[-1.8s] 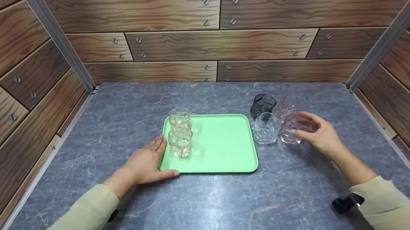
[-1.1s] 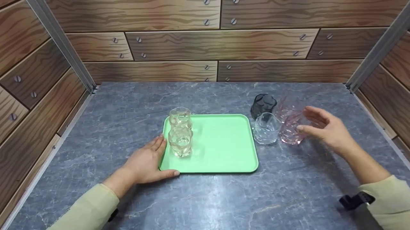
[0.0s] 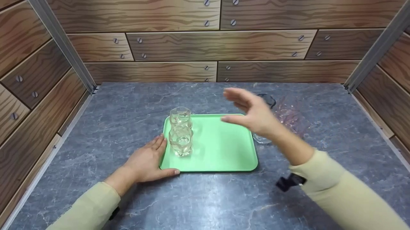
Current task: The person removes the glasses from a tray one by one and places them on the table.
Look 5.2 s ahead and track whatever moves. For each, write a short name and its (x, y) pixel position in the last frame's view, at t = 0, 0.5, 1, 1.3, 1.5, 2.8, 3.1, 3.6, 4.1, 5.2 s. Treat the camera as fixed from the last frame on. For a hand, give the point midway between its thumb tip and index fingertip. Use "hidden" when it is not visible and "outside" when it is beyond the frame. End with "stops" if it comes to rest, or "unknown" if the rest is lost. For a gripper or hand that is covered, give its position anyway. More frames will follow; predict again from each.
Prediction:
pale pink faceted glass: (181, 141) (181, 141) (181, 141) (181, 141) (181, 140) (186, 139) (198, 135) (233, 133) (265, 137) (276, 151)
right hand: (229, 108) (198, 128) (188, 136) (186, 137) (185, 138) (192, 137) (204, 134) (239, 132) (269, 136) (280, 149)

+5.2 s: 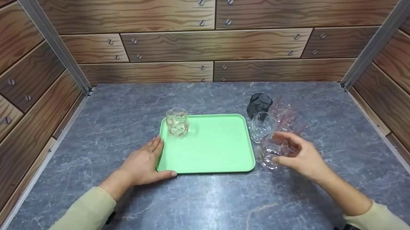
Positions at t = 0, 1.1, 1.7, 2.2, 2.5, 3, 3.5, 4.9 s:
right hand: (277, 149) (276, 151) (276, 151) (281, 144) (275, 130) (217, 116) (192, 111) (183, 120)

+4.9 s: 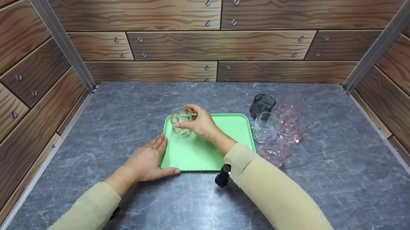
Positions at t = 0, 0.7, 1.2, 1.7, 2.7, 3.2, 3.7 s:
pale pink faceted glass: (183, 121) (186, 115) (215, 110) (264, 114) (315, 135) (313, 146) (307, 152)
right hand: (187, 118) (191, 113) (220, 108) (267, 112) (318, 132) (316, 142) (313, 149)

